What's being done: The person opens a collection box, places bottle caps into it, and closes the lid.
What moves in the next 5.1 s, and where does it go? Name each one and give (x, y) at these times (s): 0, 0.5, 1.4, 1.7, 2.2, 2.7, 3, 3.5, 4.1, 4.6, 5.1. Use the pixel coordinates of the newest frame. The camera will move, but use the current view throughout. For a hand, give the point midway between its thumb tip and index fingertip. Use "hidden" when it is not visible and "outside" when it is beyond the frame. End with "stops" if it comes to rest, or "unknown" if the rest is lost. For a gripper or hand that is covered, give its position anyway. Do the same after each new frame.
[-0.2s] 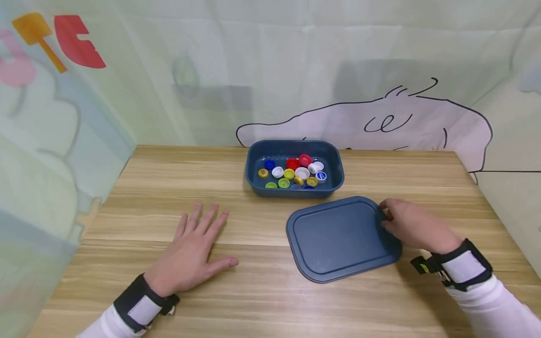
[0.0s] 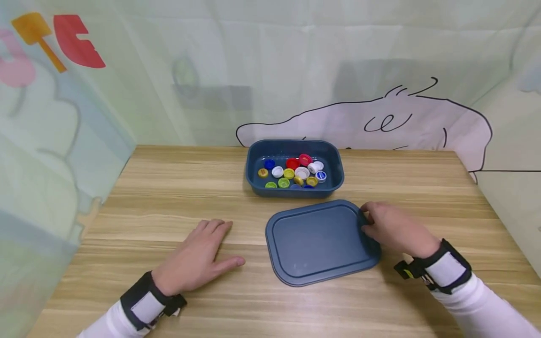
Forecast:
dark blue plastic lid: (323, 241) (300, 242) (292, 234) (289, 212) (290, 166) (294, 154) (294, 158) (295, 162) (294, 169) (290, 184) (291, 197)
dark blue plastic box: (295, 169) (295, 169) (295, 169) (295, 169) (295, 169) (295, 169) (295, 169) (295, 169) (294, 175) (289, 190) (291, 202)
left hand: (244, 239) (249, 226) (242, 227) (241, 219) (241, 175) (253, 158) (256, 161) (257, 165) (255, 173) (250, 191) (249, 204)
right hand: (367, 219) (348, 225) (346, 211) (350, 196) (350, 159) (347, 151) (345, 155) (344, 159) (344, 166) (341, 186) (345, 202)

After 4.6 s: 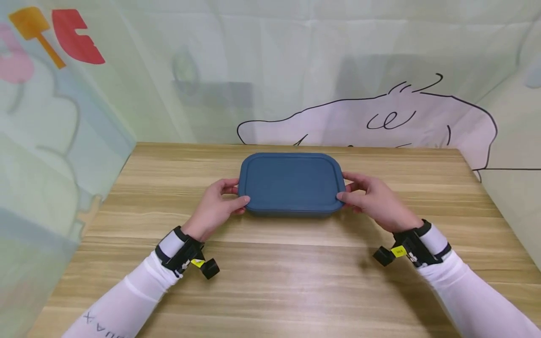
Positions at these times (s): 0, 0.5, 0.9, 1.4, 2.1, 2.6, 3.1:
dark blue plastic lid: (292, 182) (293, 196) (294, 200) stops
dark blue plastic box: (292, 188) (293, 200) (295, 203) stops
left hand: (251, 189) (251, 203) (249, 194) (254, 176) (251, 197) stops
right hand: (344, 185) (347, 200) (348, 195) (342, 175) (350, 198) stops

